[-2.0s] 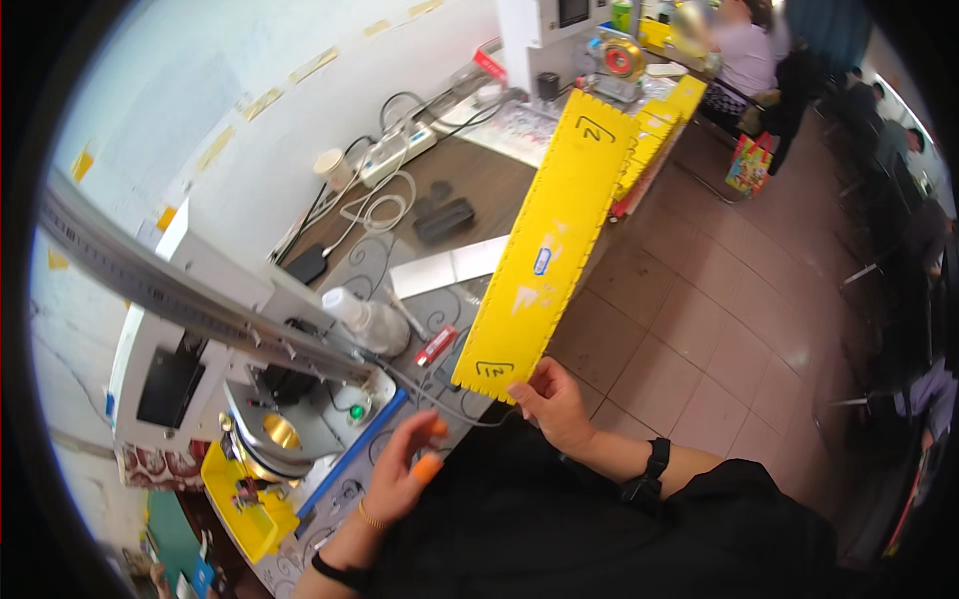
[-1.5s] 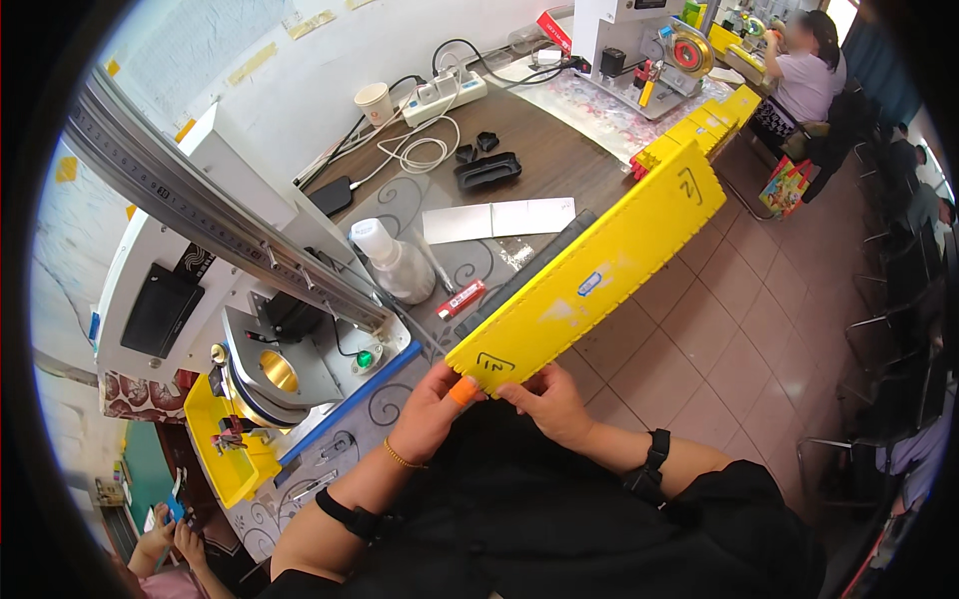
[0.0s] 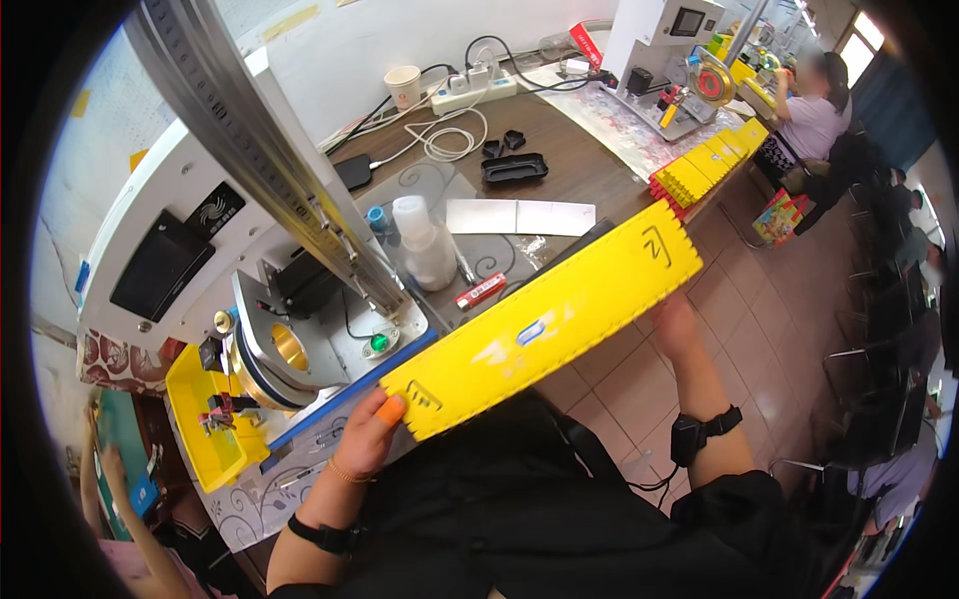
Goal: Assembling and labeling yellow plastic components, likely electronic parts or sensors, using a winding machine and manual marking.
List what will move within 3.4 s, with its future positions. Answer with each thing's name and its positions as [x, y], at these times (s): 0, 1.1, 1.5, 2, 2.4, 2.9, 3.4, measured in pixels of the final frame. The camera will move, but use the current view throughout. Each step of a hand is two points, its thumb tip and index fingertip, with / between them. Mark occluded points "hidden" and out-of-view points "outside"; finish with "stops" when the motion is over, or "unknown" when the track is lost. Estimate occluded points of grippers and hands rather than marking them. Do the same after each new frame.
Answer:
yellow notched plastic board: [542, 325] [447, 414] [440, 393] [441, 395] [439, 399] stops
clear pen: [463, 264] [465, 262] [478, 247] [468, 361] [480, 379] [488, 395] [483, 395]
left hand: [397, 401]/[416, 387] [324, 453]/[343, 436] [328, 449]/[342, 434] [337, 444]/[353, 433] [358, 435]/[366, 435] stops
right hand: [676, 280]/[661, 259] [477, 252]/[460, 244] [499, 246]/[493, 244] [472, 371]/[461, 364] [462, 392]/[458, 374] [459, 398]/[467, 391] [457, 399]/[465, 392]

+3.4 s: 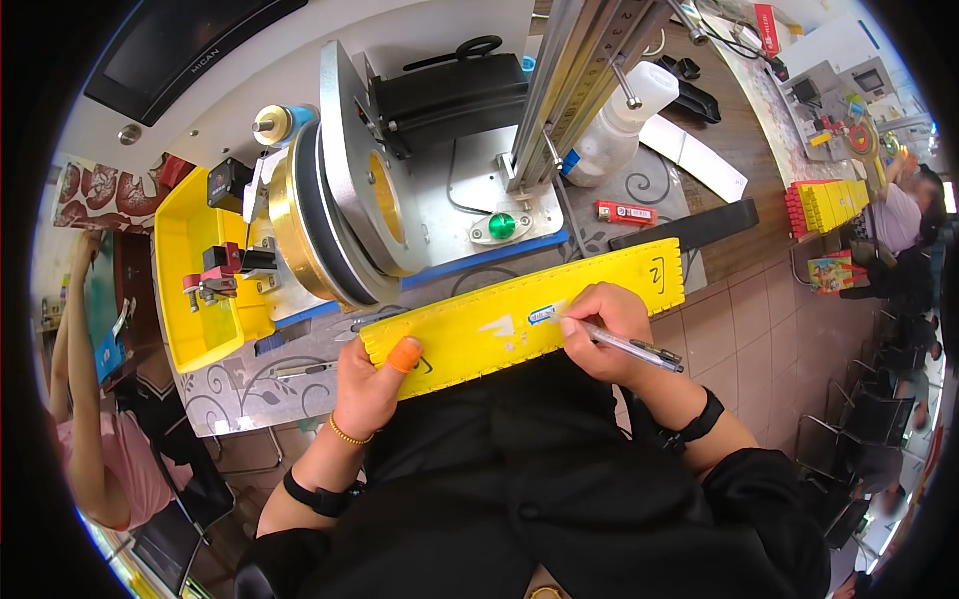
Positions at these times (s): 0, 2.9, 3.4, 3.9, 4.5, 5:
clear pen: [619, 341] [618, 344] [618, 344] [619, 343] [617, 344] [650, 335]
right hand: [562, 326]/[575, 321] [561, 327]/[575, 322] [562, 326]/[576, 321] [563, 326]/[577, 321] [563, 326]/[576, 321] [594, 323]/[603, 317]

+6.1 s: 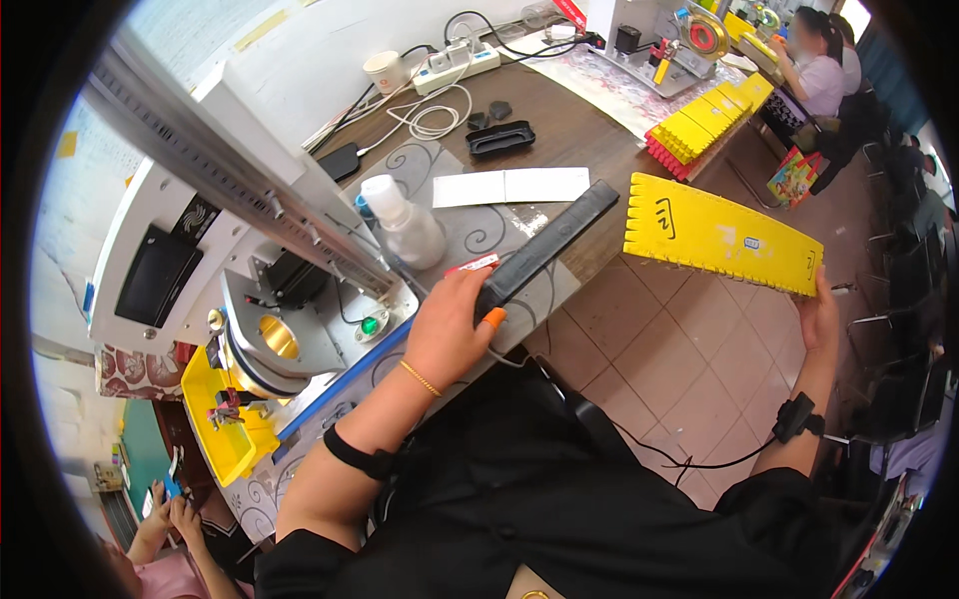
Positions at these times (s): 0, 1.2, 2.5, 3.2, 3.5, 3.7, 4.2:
yellow notched plastic board: [731, 240] [589, 281] [584, 272] [593, 256] stops
clear pen: [836, 289] [671, 197] [677, 214] [647, 160] [673, 244] [557, 301] [505, 291]
long black bar: [547, 247] [577, 253] [587, 255] stops
banded stack of white paper strips: [511, 186] [511, 186] [511, 186] [544, 168] [518, 294] [438, 365] [364, 389]
left hand: [499, 314]/[488, 275] [533, 315]/[519, 280] [504, 372]/[494, 301] [446, 371]/[434, 320] [418, 392]/[407, 346] [397, 411]/[374, 365] [388, 434]/[380, 413]
right hand: [816, 268]/[800, 260] [663, 198]/[669, 199] [675, 211]/[671, 198] [622, 180]/[630, 168] [638, 269]/[648, 259] [549, 323]/[562, 309] [454, 308]/[464, 299]

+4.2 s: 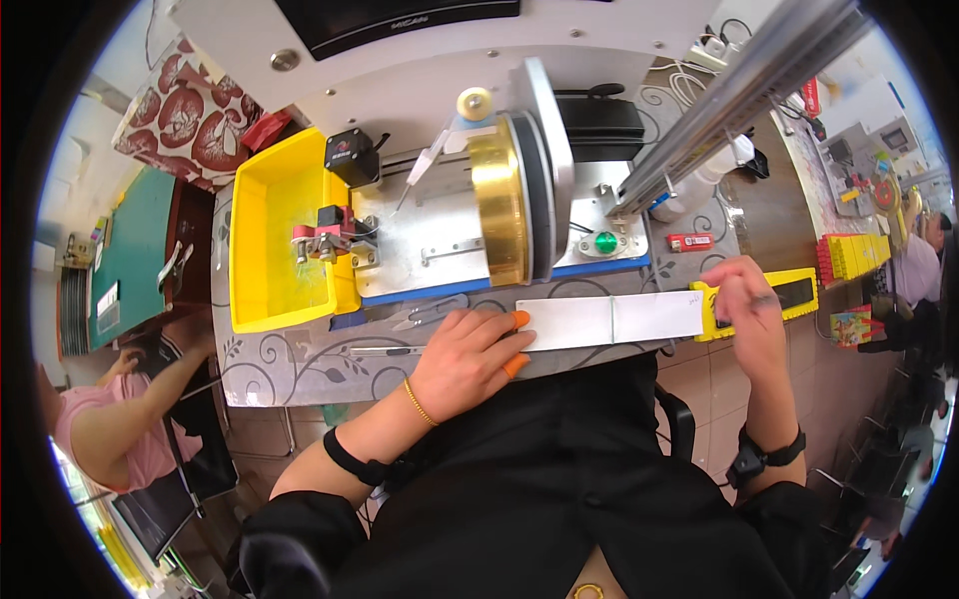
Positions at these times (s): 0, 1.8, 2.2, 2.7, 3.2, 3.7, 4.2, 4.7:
clear pen: [758, 302] [593, 325] [592, 325] [592, 326] [607, 318] [625, 357] [827, 288] hidden
banded stack of white paper strips: [611, 319] hidden [626, 311] [625, 312] [624, 313] [605, 327] [804, 200] [736, 215]
right hand: [708, 285]/[702, 279] [541, 325]/[539, 309] [541, 326]/[538, 311] [542, 327]/[540, 313] [549, 326]/[555, 313] [601, 360]/[597, 338] [815, 248]/[824, 242] [737, 192]/[748, 183]

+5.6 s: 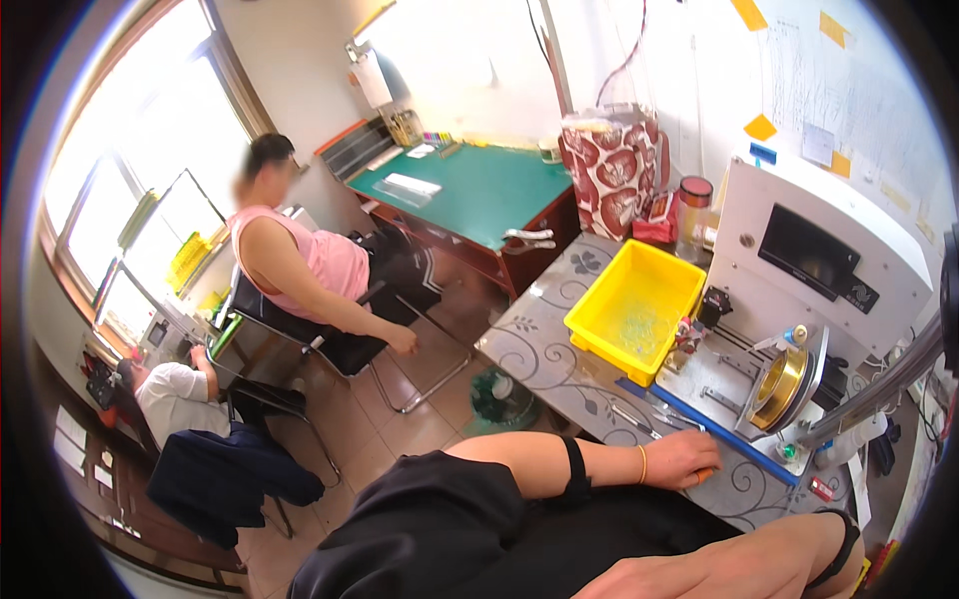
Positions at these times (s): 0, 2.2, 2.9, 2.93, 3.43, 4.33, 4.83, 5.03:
left hand: [706, 476]/[714, 469] [750, 541]/[789, 524] [763, 548]/[805, 532] [763, 549]/[805, 533] [765, 551]/[805, 538] [788, 556]/[825, 539] [843, 505]/[857, 508] [858, 460]/[864, 477]

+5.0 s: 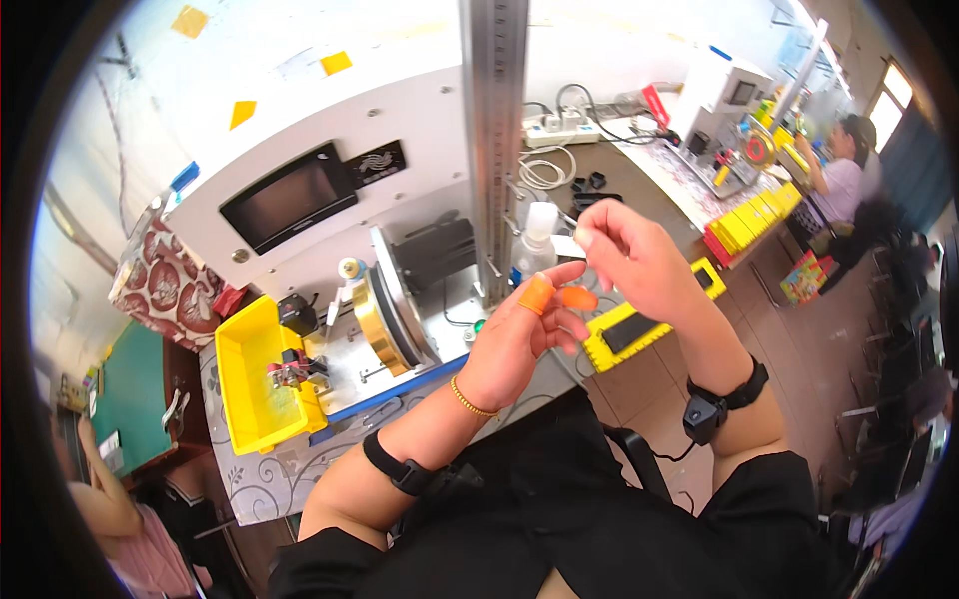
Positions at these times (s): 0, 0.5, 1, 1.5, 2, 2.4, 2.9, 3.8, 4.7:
left hand: [544, 277]/[581, 268] [512, 280]/[535, 298] [499, 336]/[514, 356] [496, 375]/[503, 395] [409, 399]/[430, 411] [384, 399]/[391, 397] [355, 400]/[360, 398] [373, 412]/[375, 411] [376, 367]/[379, 344]
right hand: [579, 243]/[581, 250] [533, 189]/[534, 197] [531, 228]/[530, 232] [530, 285]/[516, 287] [512, 285]/[499, 289] [507, 294]/[492, 297] [508, 293]/[492, 298] [510, 309]/[496, 313] [445, 312]/[441, 312]

